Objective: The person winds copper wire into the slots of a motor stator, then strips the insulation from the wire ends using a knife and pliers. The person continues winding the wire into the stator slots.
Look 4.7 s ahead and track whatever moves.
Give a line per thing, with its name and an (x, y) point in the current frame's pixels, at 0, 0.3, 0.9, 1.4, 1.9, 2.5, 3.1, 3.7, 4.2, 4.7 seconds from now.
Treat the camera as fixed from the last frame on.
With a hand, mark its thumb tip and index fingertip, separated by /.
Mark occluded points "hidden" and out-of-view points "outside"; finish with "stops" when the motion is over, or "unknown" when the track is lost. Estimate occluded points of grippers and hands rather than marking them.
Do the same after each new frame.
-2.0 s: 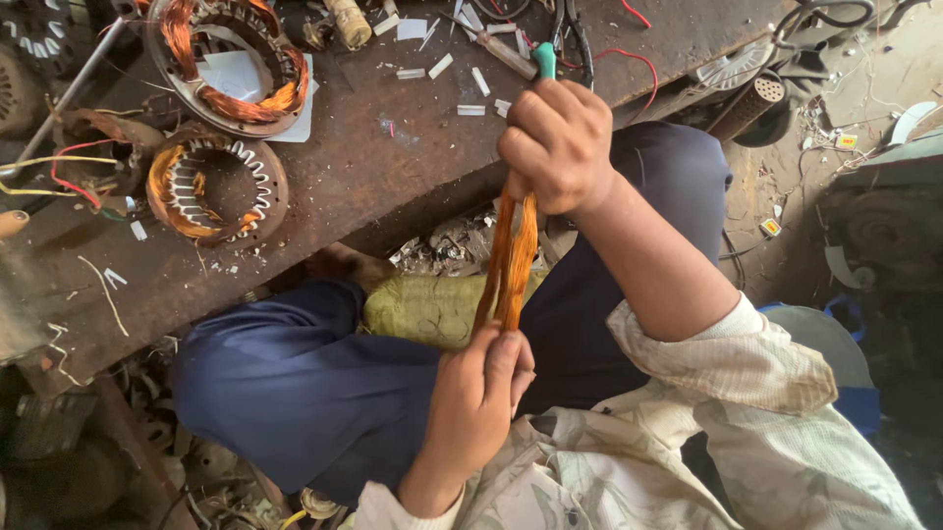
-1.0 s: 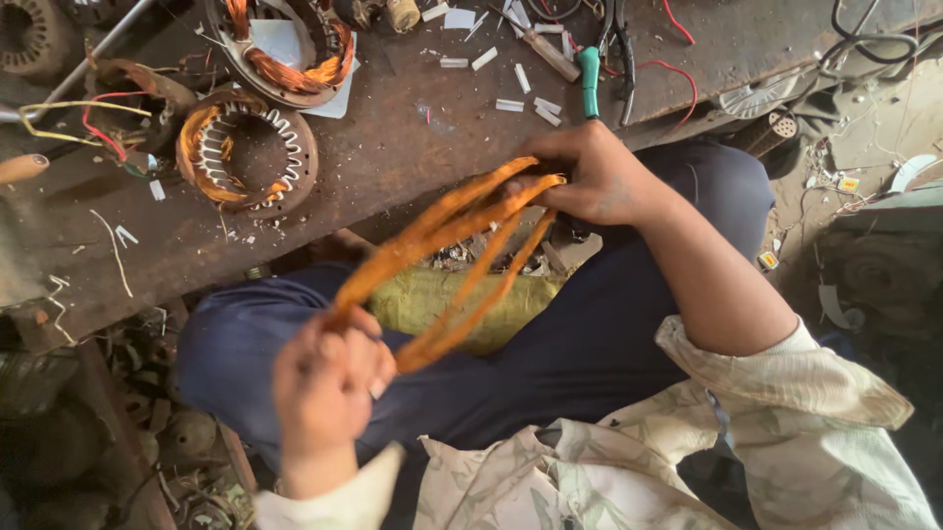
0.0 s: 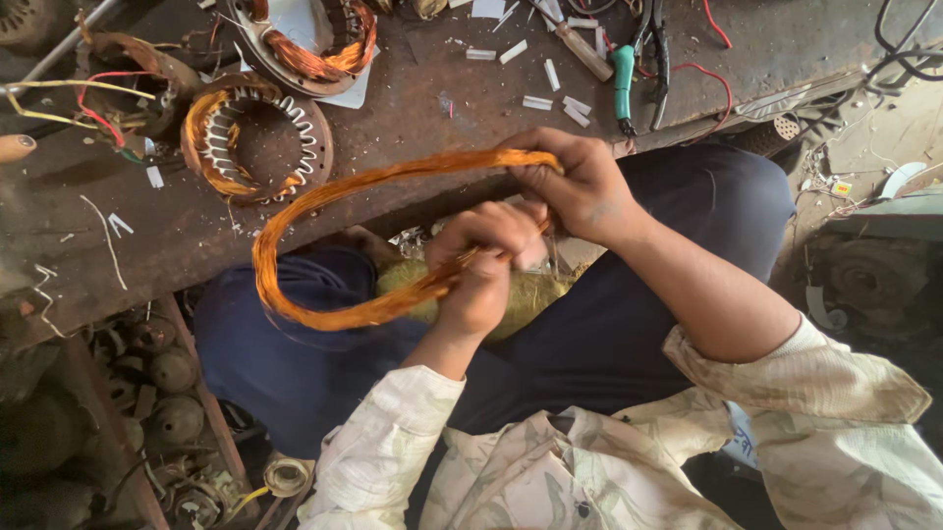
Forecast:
copper wire coil: (401, 236) (370, 215) (313, 194) (433, 101) (446, 72) (514, 86) stops
left hand: (484, 265)/(510, 249) (379, 234)/(438, 267) (329, 215)/(383, 255) (434, 119)/(470, 177) (483, 78)/(487, 61) (550, 230)/(556, 213) (603, 208)/(629, 212) (604, 210)/(613, 196) (618, 254)/(587, 231) (663, 267)/(672, 240)
right hand: (518, 167)/(504, 159) (493, 195)/(487, 166) (499, 261)/(498, 262) (590, 246)/(587, 249) (562, 237)/(560, 240) (554, 256)/(557, 241) (649, 362)/(639, 350) (671, 25)/outside (677, 3)/outside (888, 488)/(910, 401)

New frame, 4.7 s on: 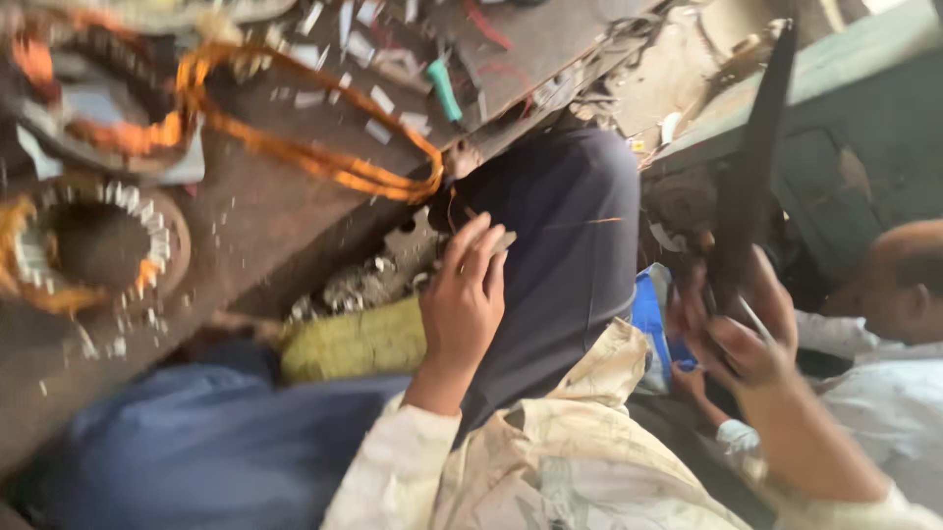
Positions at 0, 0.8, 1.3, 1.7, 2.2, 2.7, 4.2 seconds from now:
large metal scissors: (737, 243) (604, 328) (585, 351) (552, 330) (554, 308) (526, 289) (514, 281)
left hand: (503, 248)/(496, 224) (489, 250)/(491, 231) (490, 252)/(481, 226) (472, 247)/(467, 228) (462, 247)/(459, 224) (461, 270)/(466, 243) (445, 272)/(451, 245)
right hand: (724, 324)/(703, 256) (596, 374)/(586, 342) (619, 398)/(603, 344) (546, 345)/(541, 309) (530, 264)/(529, 276) (498, 254)/(513, 272) (481, 255)/(508, 270)

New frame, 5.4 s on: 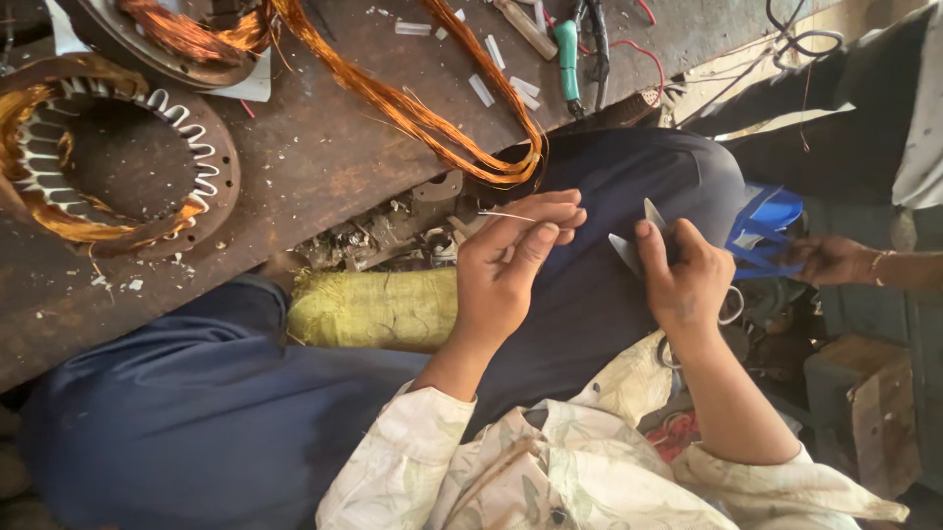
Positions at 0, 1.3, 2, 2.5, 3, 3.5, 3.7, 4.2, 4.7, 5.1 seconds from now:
copper wire coil: (424, 81) (424, 81) (424, 81) (424, 81) (424, 81) (424, 81) (424, 81) (424, 81) (417, 111) (411, 120)
large metal scissors: (670, 272) (605, 272) (629, 278) (660, 275) (624, 267) (625, 276) (691, 269) (608, 269) (713, 284) (660, 252)
left hand: (551, 223)/(567, 209) (527, 253)/(549, 226) (515, 239)/(537, 219) (530, 223)/(535, 206) (556, 228)/(556, 209) (554, 228)/(558, 219) (556, 225)/(554, 217) (551, 233)/(556, 224) (544, 219)/(552, 199) (531, 213)/(525, 193)
right hand: (644, 223)/(672, 255) (561, 243)/(593, 251) (609, 230)/(627, 252) (623, 254)/(655, 270) (588, 222)/(620, 243) (599, 231)/(626, 261) (678, 216)/(670, 247) (578, 234)/(606, 250) (718, 222)/(702, 253) (624, 213)/(668, 244)

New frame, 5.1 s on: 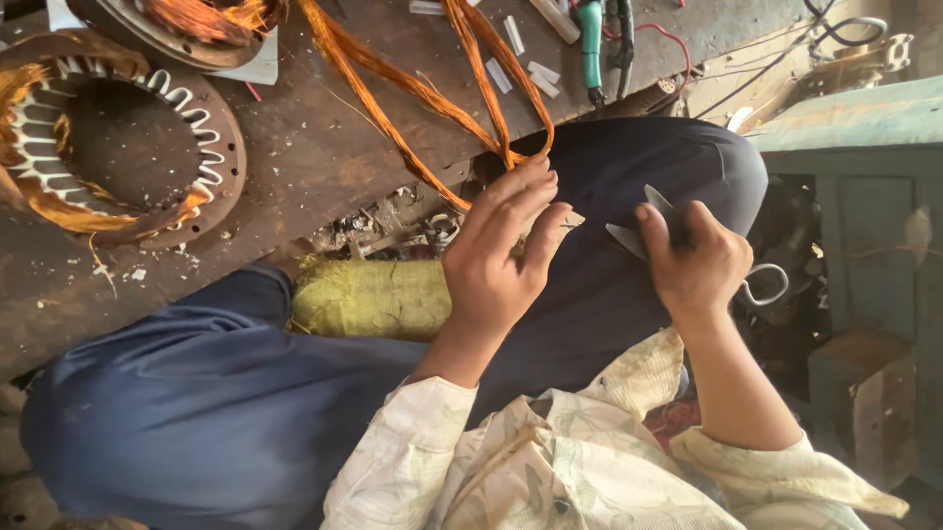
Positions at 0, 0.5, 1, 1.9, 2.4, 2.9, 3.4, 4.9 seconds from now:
large metal scissors: (678, 250) (675, 248) (624, 236) (631, 256) (660, 251) (620, 253) (692, 222) (612, 274)
left hand: (558, 203)/(554, 181) (531, 198)/(547, 169) (548, 218)/(560, 163) (531, 205)/(557, 183) (535, 209)/(558, 181) (542, 215)/(566, 195) (534, 202)/(562, 190) (549, 217)/(572, 185)
right hand: (643, 208)/(686, 243) (639, 207)/(684, 241) (579, 207)/(608, 213) (600, 202)/(620, 245) (640, 208)/(644, 227) (595, 210)/(615, 240) (620, 221)/(685, 199) (589, 221)/(613, 249)

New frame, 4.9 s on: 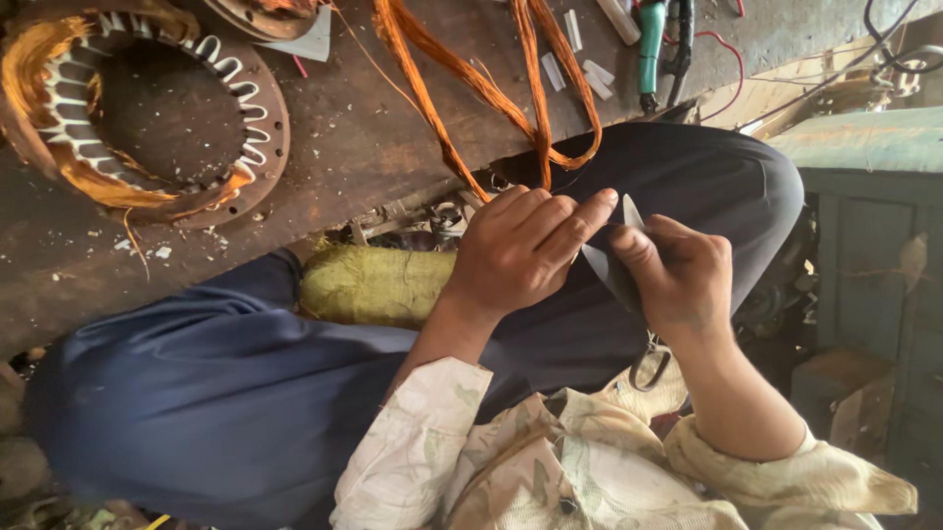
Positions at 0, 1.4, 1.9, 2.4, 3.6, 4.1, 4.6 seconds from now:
large metal scissors: (634, 283) (768, 236) (634, 292) (654, 294) (754, 224) (756, 219) (696, 307)
left hand: (581, 221)/(611, 190) (586, 216)/(591, 208) (577, 208)/(593, 185) (559, 197)/(586, 163) (578, 215)/(603, 190) (569, 218)/(601, 202) (577, 210)/(598, 181)
right hand: (616, 228)/(635, 257) (647, 282)/(710, 241) (626, 251)/(640, 270) (631, 257)/(644, 272) (658, 237)/(745, 210) (603, 261)/(695, 216) (695, 266)/(677, 275)

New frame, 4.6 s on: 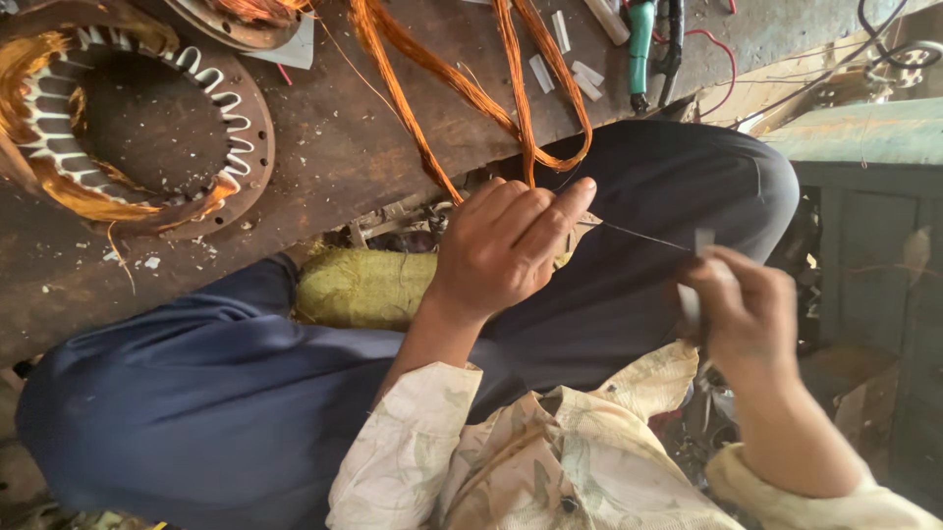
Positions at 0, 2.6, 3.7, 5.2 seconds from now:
copper wire coil: (474, 91) (490, 56) (437, 34) outside
large metal scissors: (701, 302) (793, 15) outside outside
left hand: (573, 209)/(592, 179) (549, 199)/(544, 187) (552, 165)/(528, 133) unknown
right hand: (698, 261)/(680, 271) outside (689, 142)/(628, 144) (588, 15)/(557, 6)

